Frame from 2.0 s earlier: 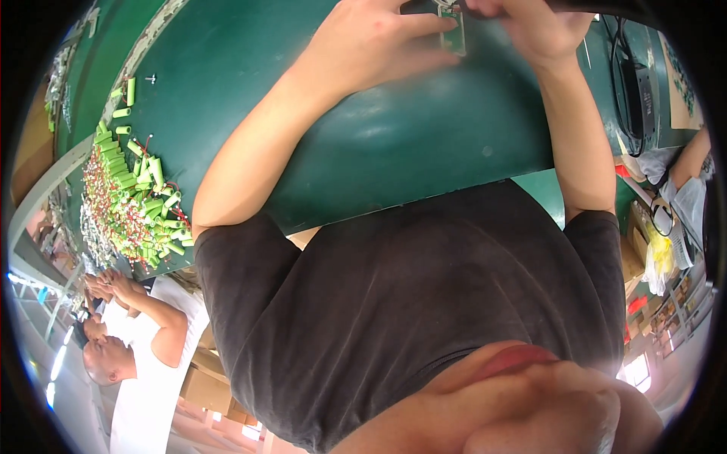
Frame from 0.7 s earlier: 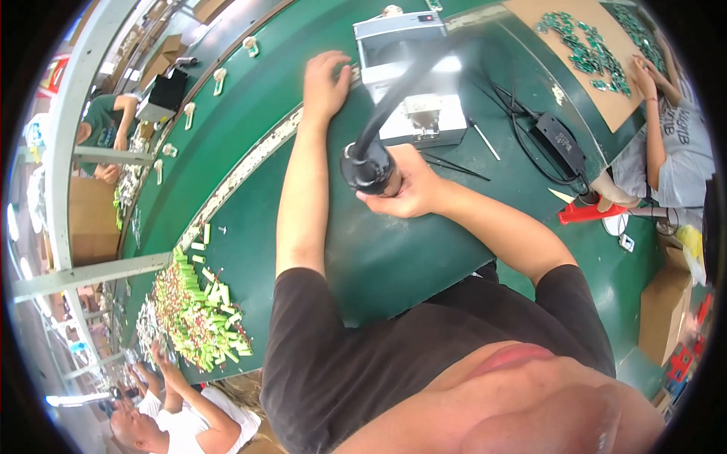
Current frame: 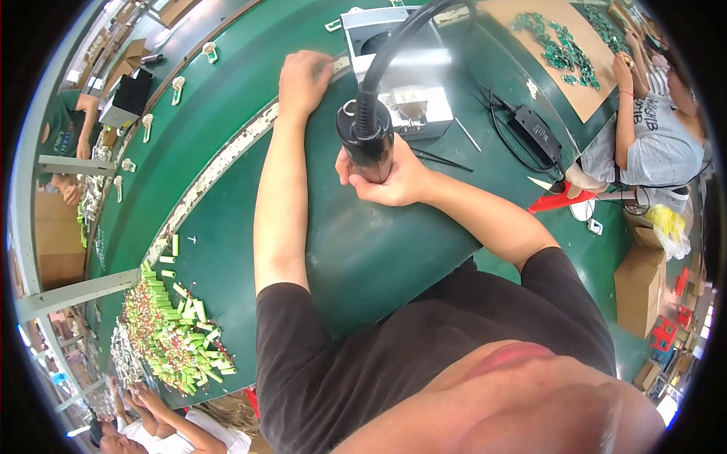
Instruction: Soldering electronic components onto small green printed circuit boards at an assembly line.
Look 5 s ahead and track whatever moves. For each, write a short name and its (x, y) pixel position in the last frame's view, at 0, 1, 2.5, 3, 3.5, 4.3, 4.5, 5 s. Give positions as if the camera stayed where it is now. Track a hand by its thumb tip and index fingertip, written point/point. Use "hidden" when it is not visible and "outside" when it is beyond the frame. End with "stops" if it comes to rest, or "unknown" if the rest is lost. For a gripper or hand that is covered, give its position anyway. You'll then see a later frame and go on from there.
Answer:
black electric screwdriver: (367, 138) (395, 102) (389, 171) (392, 173) (397, 108) (489, 103) (465, 121) (408, 165)
clear housing with green circuit board: (334, 25) hidden (381, 188) (378, 190) hidden hidden hidden hidden
clear housing with green circuit board: hidden hidden hidden hidden hidden (323, 123) (354, 170) (375, 183)
left hand: (328, 65)/(327, 57) (310, 51)/(306, 47) (382, 206)/(376, 191) (383, 209)/(377, 190) (262, 72)/(251, 57) (319, 133)/(310, 123) (362, 205)/(359, 201) (381, 212)/(377, 192)
right hand: (355, 183)/(340, 159) (359, 152)/(362, 108) (367, 159)/(370, 86) (373, 150)/(379, 76) (361, 157)/(360, 117) (447, 106)/(464, 80) (430, 89)/(448, 60) (396, 125)/(398, 81)

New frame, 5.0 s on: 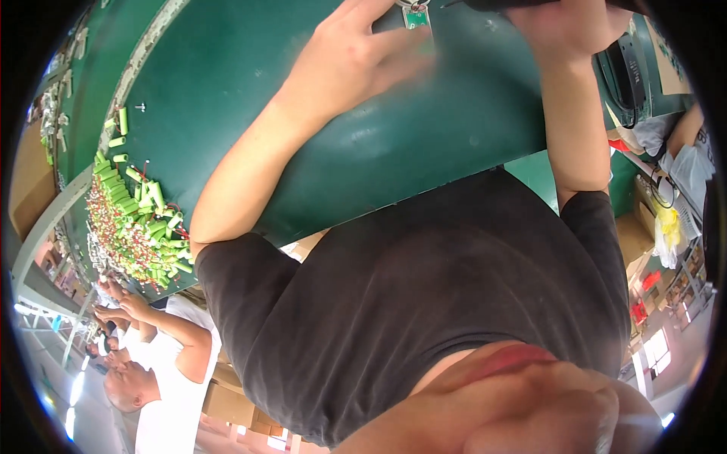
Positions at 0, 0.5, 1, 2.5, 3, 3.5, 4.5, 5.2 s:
black electric screwdriver: (528, 3) outside outside hidden hidden outside outside outside
left hand: (416, 60)/(417, 32) (425, 57)/(422, 32) (429, 53)/(424, 24) (417, 37)/outside (433, 52)/(432, 28) (430, 40)/(426, 24) outside unknown

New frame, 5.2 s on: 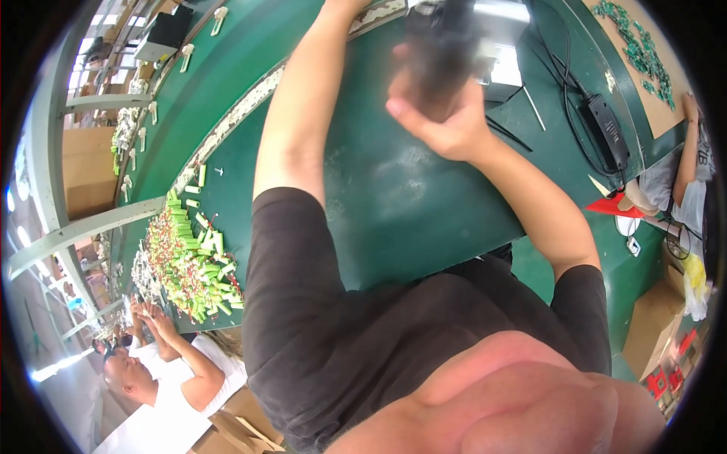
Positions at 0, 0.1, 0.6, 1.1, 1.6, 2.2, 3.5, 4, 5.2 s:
black electric screwdriver: (441, 54) (476, 50) (507, 68) (474, 98) (457, 102) (489, 75) (498, 88) (453, 110) (498, 84)
clear housing with green circuit board: hidden hidden (436, 150) (423, 137) (425, 138) (338, 44) hidden hidden hidden
left hand: outside outside (409, 147)/(431, 143) (426, 163)/(432, 151) (426, 162)/(430, 148) (350, 47)/(349, 23) (432, 150)/(429, 137) (429, 159)/(425, 146) (323, 30)/(323, 24)
right hand: (390, 108)/(397, 62) (408, 94)/(416, 57) (490, 1)/outside (436, 79)/(470, 4) (422, 101)/(444, 33) (411, 112)/(417, 58) (511, 48)/(522, 9) (454, 79)/(465, 45) (417, 104)/(425, 79)

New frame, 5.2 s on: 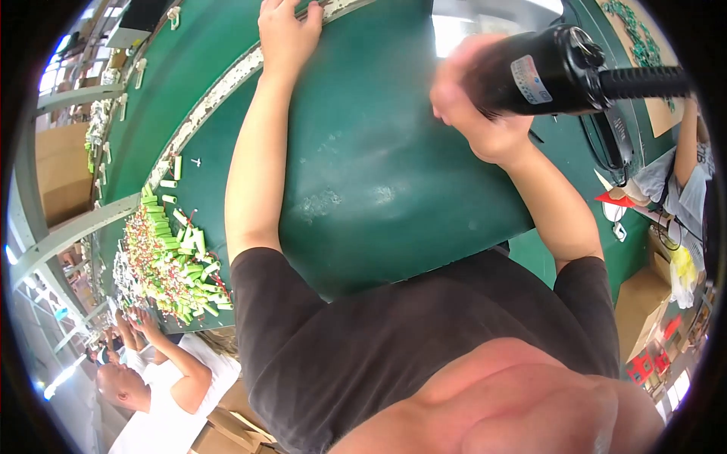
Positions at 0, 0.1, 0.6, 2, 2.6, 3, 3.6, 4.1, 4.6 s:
black electric screwdriver: (532, 74) (528, 69) (506, 63) (602, 101) hidden hidden (452, 132) (509, 89) (416, 34)
clear housing with green circuit board: hidden hidden hidden (441, 124) (412, 208) (407, 175) (391, 183) (384, 182) (177, 24)
left hand: (315, 1)/outside outside outside (404, 97)/(411, 91) (436, 145)/(434, 128) (438, 152)/(433, 136) (437, 159)/(433, 140) (436, 159)/(431, 137) outside

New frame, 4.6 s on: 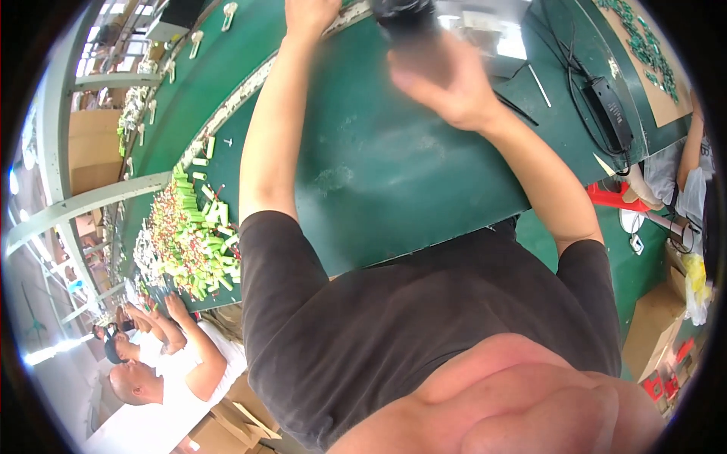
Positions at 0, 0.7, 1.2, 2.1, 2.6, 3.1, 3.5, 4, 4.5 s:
black electric screwdriver: (409, 28) (437, 55) (459, 78) (490, 51) (440, 42) (583, 39) (517, 58) (436, 94) (439, 69)
clear housing with green circuit board: hidden (415, 84) (432, 108) (422, 102) hidden hidden hidden hidden hidden
clear housing with green circuit board: hidden hidden hidden hidden hidden (397, 28) (423, 108) (391, 117) (396, 125)
left hand: outside (427, 106)/(413, 83) (440, 128)/(431, 115) (427, 125)/(421, 101) outside (365, 45)/(374, 31) (427, 131)/(438, 121) (438, 138)/(436, 120) (438, 142)/(438, 123)
right hand: (392, 78)/(390, 44) outside (444, 33)/outside (427, 45)/(428, 13) (401, 76)/(403, 51) (507, 10)/outside outside (428, 40)/(418, 3) (398, 61)/(397, 39)

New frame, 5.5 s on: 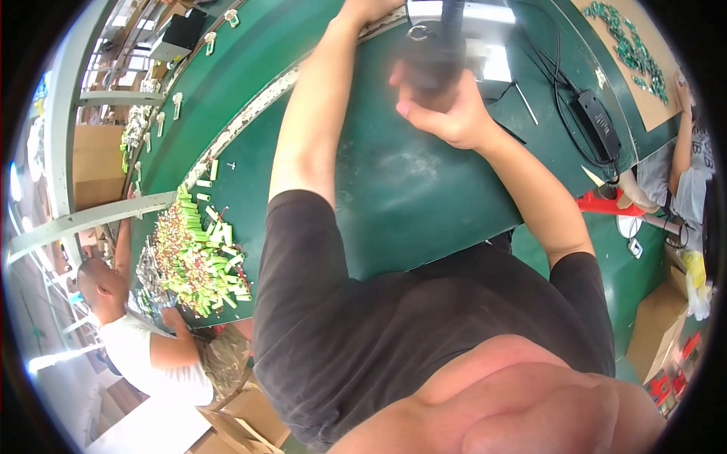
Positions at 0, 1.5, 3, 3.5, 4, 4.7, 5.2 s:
black electric screwdriver: (432, 57) hidden (457, 68) (541, 66) hidden hidden hidden
clear housing with green circuit board: hidden hidden hidden (370, 81) (414, 126) (422, 140) (420, 142)
left hand: outside (425, 159)/(423, 144) outside (392, 107)/(383, 99) (426, 149)/(419, 139) (425, 158)/(421, 140) (425, 162)/(419, 146)
right hand: (402, 111)/(393, 83) (412, 76)/(409, 47) (405, 102)/(405, 68) (523, 24)/outside unknown

